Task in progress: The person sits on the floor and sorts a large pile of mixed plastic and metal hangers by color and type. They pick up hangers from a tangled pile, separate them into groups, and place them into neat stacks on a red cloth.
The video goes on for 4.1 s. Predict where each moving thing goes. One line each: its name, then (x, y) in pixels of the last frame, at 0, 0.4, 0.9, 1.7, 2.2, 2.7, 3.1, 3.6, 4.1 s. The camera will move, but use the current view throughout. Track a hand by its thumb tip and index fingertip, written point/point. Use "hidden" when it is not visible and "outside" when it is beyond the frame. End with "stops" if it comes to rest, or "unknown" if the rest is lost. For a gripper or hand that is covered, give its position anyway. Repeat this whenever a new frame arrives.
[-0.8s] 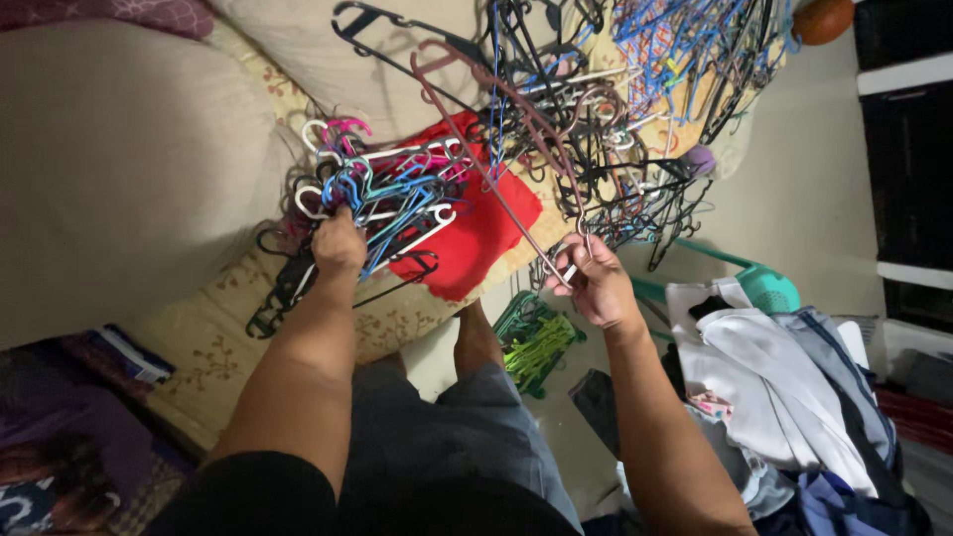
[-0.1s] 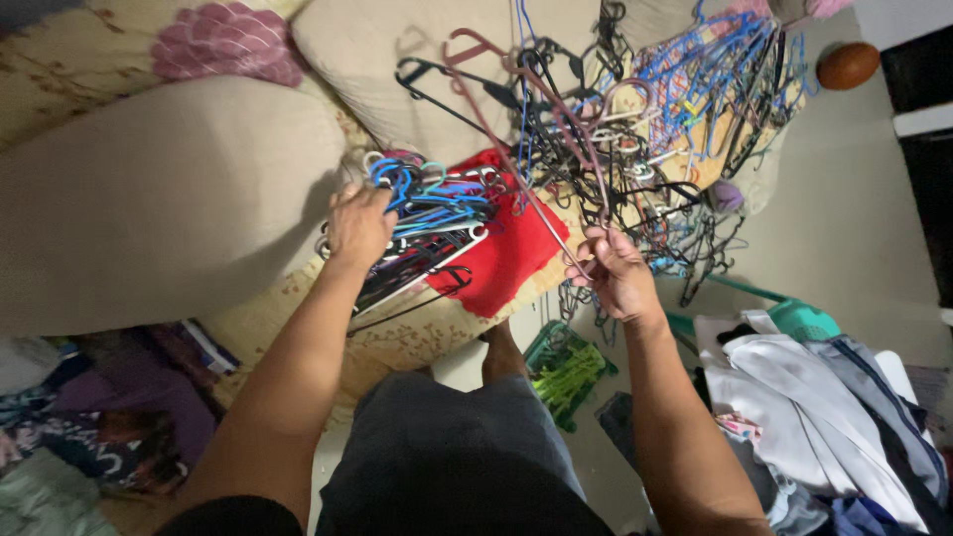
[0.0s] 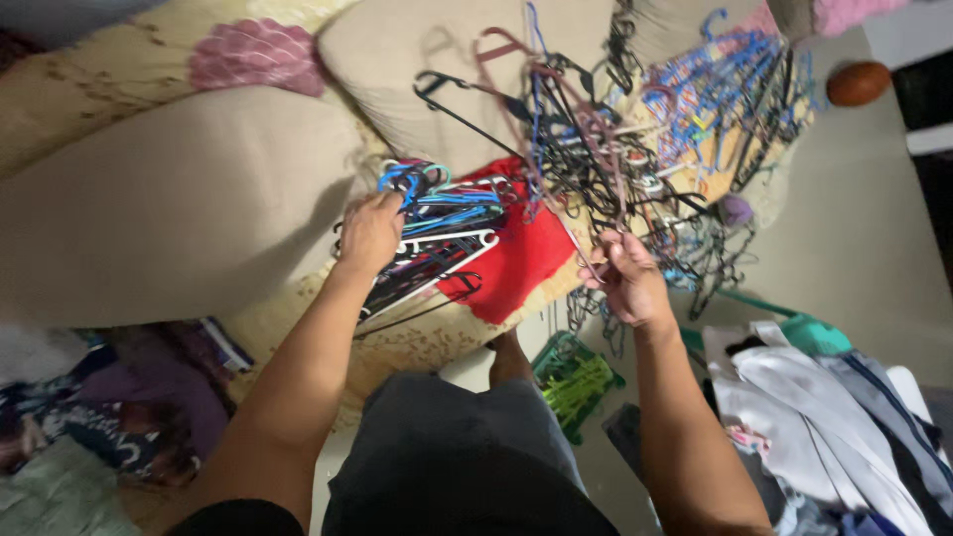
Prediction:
bundle of blue hangers: (427, 208) (291, 134) (221, 128) (226, 115) (200, 132) stops
brown plastic hanger: (554, 149) (552, 145) (479, 153) (473, 154) (435, 134) (457, 72) outside (348, 4) hidden
left hand: (400, 214)/(398, 201) (253, 136)/(258, 131) (192, 119)/(158, 95) (184, 92)/(188, 89) (262, 64)/(227, 22) (485, 124)/(484, 72) (391, 2)/outside (443, 64)/(441, 66) (407, 293)/(367, 247)
right hand: (618, 246)/(604, 239) (611, 244)/(598, 238) (558, 235)/(546, 230) (553, 233)/(539, 227) (553, 192)/(534, 189) (535, 153)/(527, 118) (494, 209)/(494, 167) (546, 223)/(540, 204) (495, 311)/(495, 308)

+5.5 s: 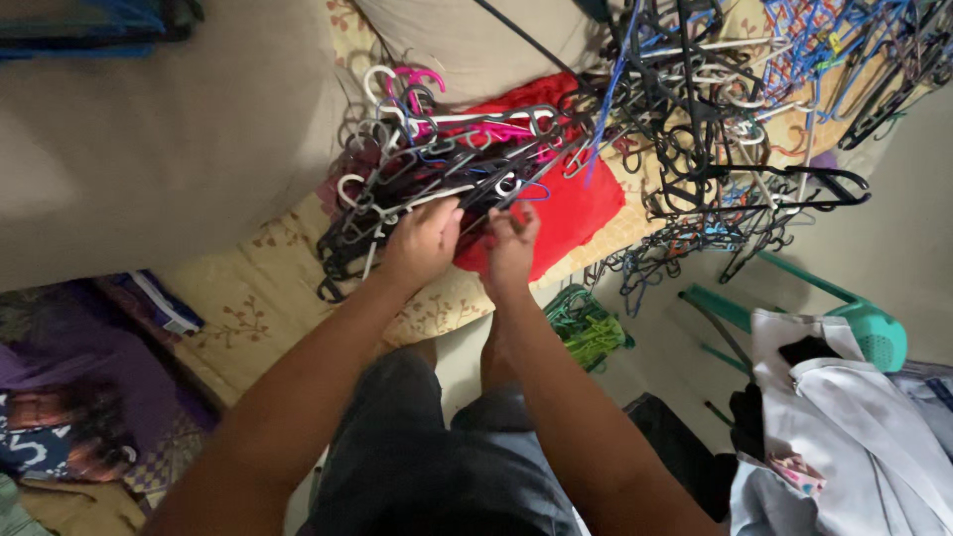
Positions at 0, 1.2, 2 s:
black plastic hanger: (484, 186) (559, 249) (537, 270)
thin gray hanger: hidden (175, 77) outside
left hand: (458, 214)/(457, 201) (116, 74)/(108, 35) (341, 177)/(313, 124)
right hand: (499, 216)/(519, 205) (589, 222)/(598, 156) (574, 226)/(583, 155)

